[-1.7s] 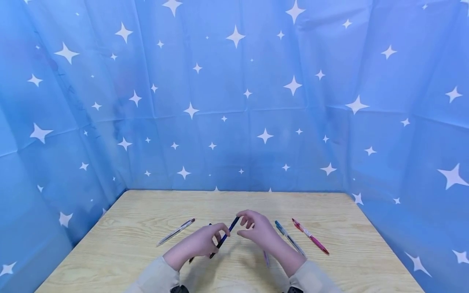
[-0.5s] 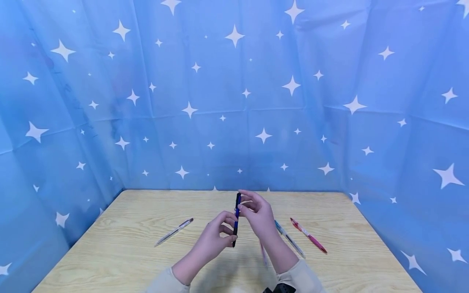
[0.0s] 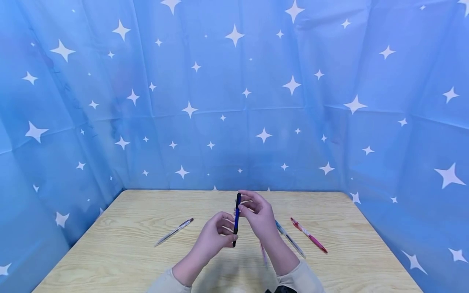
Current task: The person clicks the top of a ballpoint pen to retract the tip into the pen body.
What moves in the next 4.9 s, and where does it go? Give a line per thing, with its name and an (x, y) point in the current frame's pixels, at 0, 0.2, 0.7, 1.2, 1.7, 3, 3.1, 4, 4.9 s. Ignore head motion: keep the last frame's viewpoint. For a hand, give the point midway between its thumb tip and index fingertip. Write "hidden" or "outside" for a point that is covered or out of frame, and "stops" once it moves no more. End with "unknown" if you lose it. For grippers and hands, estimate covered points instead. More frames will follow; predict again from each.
blue and black ballpoint pen: (237, 220) (237, 220) (241, 219) (243, 222) (246, 220) (229, 238) (230, 239) (218, 247) (218, 247)
blue and black ballpoint pen: (207, 230) (207, 230) (207, 230) (207, 230) (207, 230) (207, 230) (207, 230) (207, 230) (198, 240)
left hand: (243, 229) (244, 231) (244, 232) (245, 233) (242, 234) (230, 252) (230, 253) (215, 242) (208, 246)
right hand: (244, 199) (244, 200) (246, 200) (248, 203) (249, 204) (254, 251) (254, 252) (243, 241) (223, 242)

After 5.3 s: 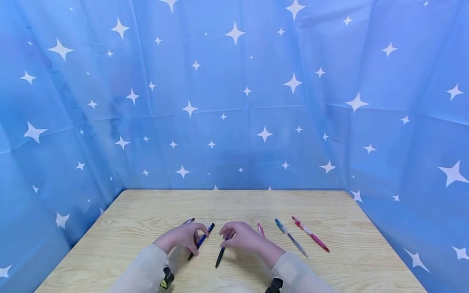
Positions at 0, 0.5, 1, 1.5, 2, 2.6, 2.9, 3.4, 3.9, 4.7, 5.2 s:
blue and black ballpoint pen: (202, 240) (204, 243) (216, 235) (229, 230) (244, 230) (252, 223) (251, 222) (249, 221) (247, 222) (220, 226) (206, 235)
left hand: (208, 246) (210, 246) (222, 240) (235, 236) (250, 237) (258, 231) (258, 231) (257, 228) (254, 230) (227, 234) (212, 242)
right hand: (226, 241) (233, 233) (240, 222) (249, 209) (254, 205) (259, 198) (260, 198) (260, 198) (258, 200) (238, 204) (228, 221)

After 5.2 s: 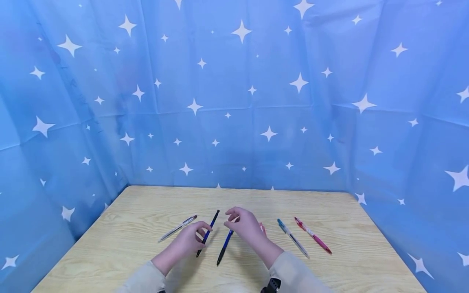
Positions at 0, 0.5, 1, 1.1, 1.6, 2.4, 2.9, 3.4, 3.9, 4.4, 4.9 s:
blue and black ballpoint pen: (208, 233) (200, 238) stops
clear pen with dark red top: (178, 228) (178, 228) (178, 228) (178, 228) (180, 227) (182, 225) (180, 227) (183, 230) (199, 225) (219, 222) (239, 220)
left hand: (214, 240) (204, 245) (204, 246) (203, 246) (198, 231) (185, 230) (184, 232) (187, 232) (205, 229) (224, 227) (242, 226)
right hand: (230, 219) (228, 237) (232, 244) (233, 243) (227, 232) (209, 235) (205, 237) (213, 231) (226, 220) (242, 209) (254, 203)

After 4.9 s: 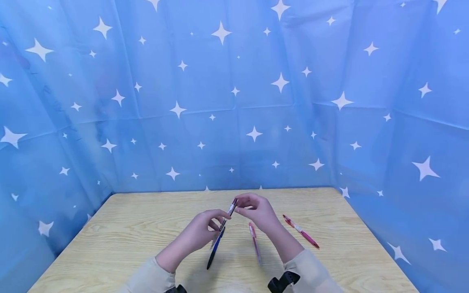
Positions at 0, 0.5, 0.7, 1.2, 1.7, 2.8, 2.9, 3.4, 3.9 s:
clear pen with dark red top: (224, 222) (234, 217) (236, 219) (236, 222) (235, 224) (201, 223) (198, 225) (175, 229) (172, 235)
left hand: (230, 227) (240, 222) (243, 224) (244, 228) (244, 229) (208, 225) (206, 226) (183, 229) (175, 236)
right hand: (240, 203) (245, 196) (247, 196) (247, 199) (247, 200) (232, 219) (229, 223) (222, 243) (221, 251)

